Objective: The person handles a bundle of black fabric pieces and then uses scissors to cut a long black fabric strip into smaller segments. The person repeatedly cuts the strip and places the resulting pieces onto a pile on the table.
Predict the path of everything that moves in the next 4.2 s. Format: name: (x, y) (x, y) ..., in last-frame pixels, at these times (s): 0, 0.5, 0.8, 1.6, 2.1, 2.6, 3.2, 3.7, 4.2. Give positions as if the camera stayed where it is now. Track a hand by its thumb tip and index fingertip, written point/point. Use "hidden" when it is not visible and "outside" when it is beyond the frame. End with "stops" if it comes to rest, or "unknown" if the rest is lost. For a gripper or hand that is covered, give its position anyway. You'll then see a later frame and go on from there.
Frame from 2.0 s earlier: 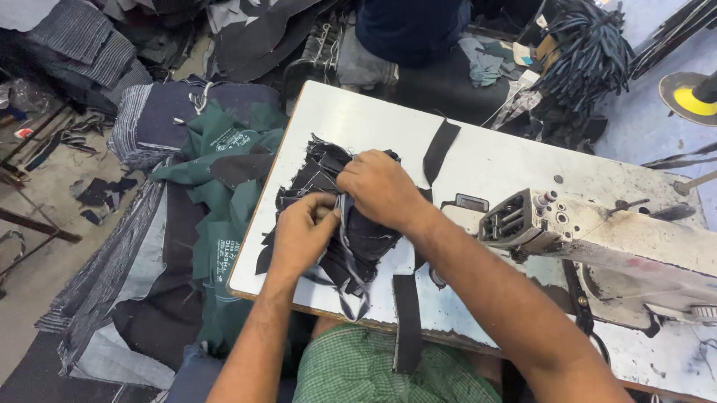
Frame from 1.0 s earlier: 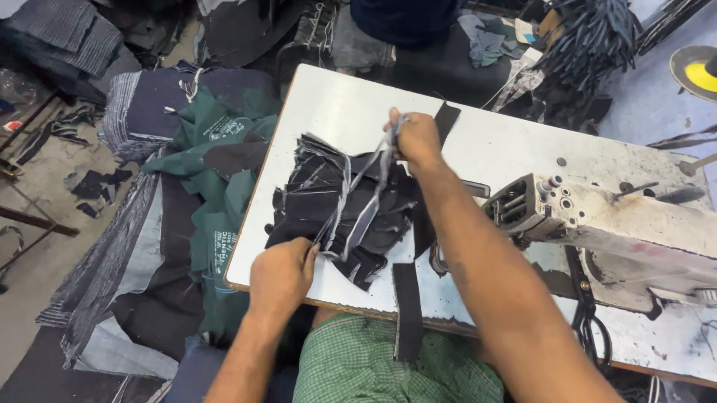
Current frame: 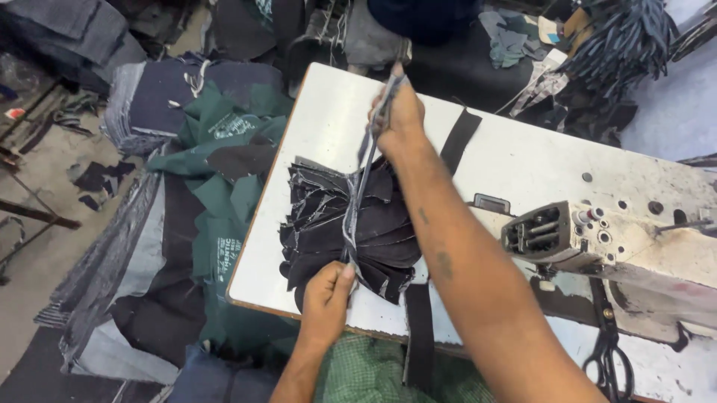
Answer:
thin grey fabric tie: (358, 185) (361, 213) (356, 214) (364, 235) (352, 218) (344, 220) (344, 220) (349, 222) (352, 235)
left hand: (349, 265)/(349, 286) (347, 262)/(359, 281) (345, 259)/(358, 276) (374, 229)/(365, 241) (348, 214)/(333, 216) (342, 210)/(334, 222) (337, 237)/(333, 230) (337, 228)/(351, 212) (345, 236)/(351, 225)
right hand: (399, 56)/(387, 90) (456, 388)/(412, 336) (371, 245)/(391, 233) (347, 248)/(341, 238) (350, 233)/(343, 238) (338, 241)/(344, 228) (351, 233)/(349, 227) (372, 259)/(369, 250) (375, 267)/(364, 262)

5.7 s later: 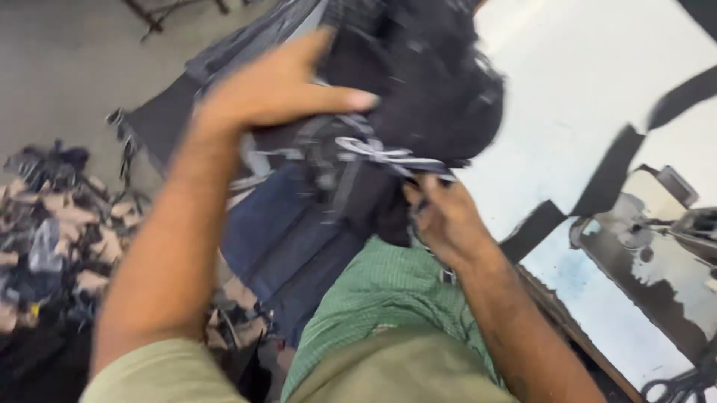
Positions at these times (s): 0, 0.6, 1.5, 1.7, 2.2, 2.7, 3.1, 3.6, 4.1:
bundle of black fabric pieces: (398, 118) (296, 249) (271, 244) stops
thin grey fabric tie: (381, 154) (293, 274) (267, 268) stops
left hand: (364, 108)/(334, 31) (282, 231)/(268, 196) (338, 109)/(322, 113) (337, 138)/(322, 164) (351, 139)/(353, 147) (354, 197)/(355, 213) (357, 182)/(365, 179) (348, 173)/(359, 173) (326, 182)/(327, 185)
right hand: (423, 181)/(414, 163) (364, 301)/(356, 282) (415, 102)/(419, 93) (415, 106)/(423, 104) (414, 108)/(422, 102) (411, 109)/(417, 103) (407, 108)/(413, 101) stops

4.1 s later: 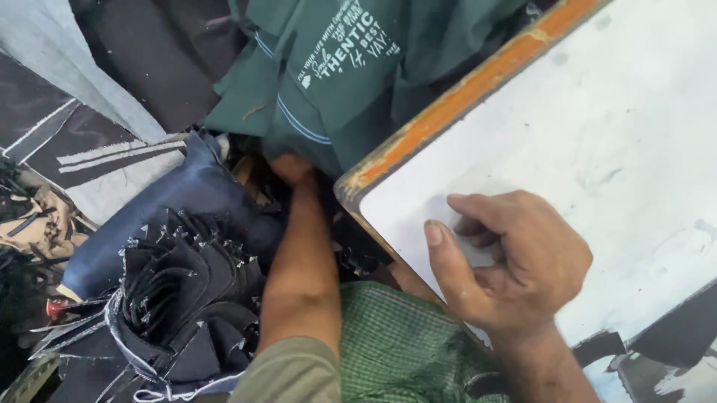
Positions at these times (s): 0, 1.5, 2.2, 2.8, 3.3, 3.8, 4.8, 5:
frayed grey denim strip: hidden (247, 143) hidden (618, 222) outside outside (672, 197) (672, 197)
long black fabric strip: (672, 330) (672, 330) (672, 330) (672, 330) (672, 330) (672, 330) (682, 376) (699, 393)
left hand: (274, 136)/(276, 135) (259, 131)/(254, 127) unknown
right hand: (437, 214)/(458, 200) (430, 236)/(451, 222) outside outside/(361, 389) (363, 374)/(368, 309) outside outside outside

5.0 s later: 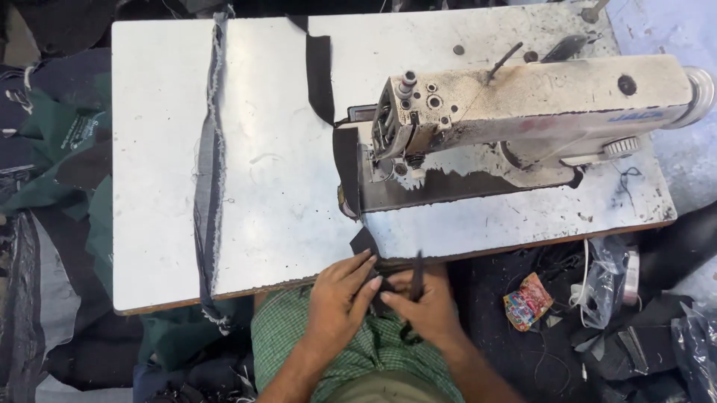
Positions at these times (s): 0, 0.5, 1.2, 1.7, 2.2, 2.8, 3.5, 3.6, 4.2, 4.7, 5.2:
black scissors: (416, 293) (552, 306) (485, 290) (421, 258) (437, 266) (520, 210) (416, 244) (415, 243) (530, 215) (429, 261) (431, 277)
long black fabric strip: (347, 170) (308, 173) (311, 192) (309, 190) (311, 189) (313, 174) (322, 183) (320, 183) (320, 162) (328, 159) (336, 158)
left hand: (377, 282)/(372, 259) (377, 326)/(367, 313) (372, 241)/(375, 250) (370, 242)/(374, 251) (373, 278)/(368, 279) (370, 244)/(360, 246) (370, 251)/(364, 261) (369, 250)/(359, 263) (370, 264)/(367, 256) (376, 253)/(374, 248) (384, 277)/(380, 275)
right hand: (386, 299)/(388, 284) (513, 299)/(511, 286) (496, 265)/(467, 248) (407, 270)/(408, 283) (410, 275)/(412, 277) (496, 211)/(506, 208) (400, 255)/(407, 272) (399, 253)/(406, 271) (498, 215)/(504, 228) (415, 276)/(412, 281) (399, 295)/(404, 284)

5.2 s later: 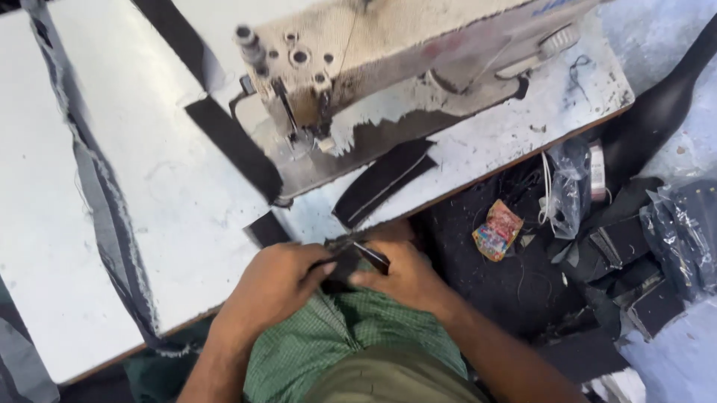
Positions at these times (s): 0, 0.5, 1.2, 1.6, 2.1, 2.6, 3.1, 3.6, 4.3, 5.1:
black scissors: (375, 259) (460, 139) (368, 237) (355, 224) (378, 264) (444, 190) (418, 166) (422, 267) (441, 143) (354, 227)
long black fabric strip: (235, 151) (215, 189) (219, 187) (221, 184) (206, 189) (241, 184) (237, 175) (236, 179) (218, 192) (220, 192)
short black fabric segment: hidden hidden hidden hidden hidden (404, 192) (369, 175) (379, 171) hidden hidden
left hand: (330, 269)/(327, 266) (317, 255)/(312, 251) (313, 251)/(313, 243) (317, 254)/(317, 244) (285, 271)/(283, 261) (363, 260)/(359, 223) (346, 216)/(350, 191) (356, 246)/(335, 252) (306, 248)/(302, 238) (305, 261)/(304, 254)
right hand: (356, 278)/(361, 261) (439, 147)/(452, 153) (363, 247)/(372, 257) (352, 230)/(358, 238) (369, 271)/(386, 266) (412, 191)/(412, 181) (398, 167)/(404, 151) (408, 258)/(392, 248) (432, 152)/(451, 137) (352, 237)/(365, 249)

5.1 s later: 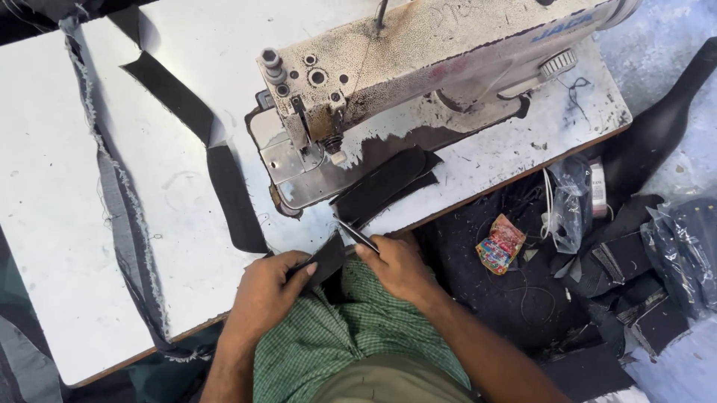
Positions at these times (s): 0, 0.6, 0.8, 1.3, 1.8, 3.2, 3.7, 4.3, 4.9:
black scissors: (361, 237) (485, 188) (462, 157) (368, 242) (356, 233) (366, 234) (478, 209) (379, 243) (351, 233)
long black fabric strip: (234, 199) (199, 215) (209, 224) (210, 223) (205, 225) (198, 217) (188, 196) (215, 208) (210, 214)
left hand: (314, 269)/(312, 261) (305, 284)/(299, 273) (320, 260)/(315, 249) (318, 265)/(316, 258) (314, 265)/(312, 255) (304, 272)/(305, 261) (280, 293)/(273, 284) (311, 263)/(310, 256) (309, 263)/(308, 254)
right hand: (359, 247)/(371, 259) (450, 184)/(456, 177) (442, 162)/(460, 151) (366, 253)/(375, 262) (352, 242)/(360, 242) (360, 243)/(361, 255) (439, 218)/(443, 213) (382, 255)/(383, 261) (346, 240)/(357, 248)

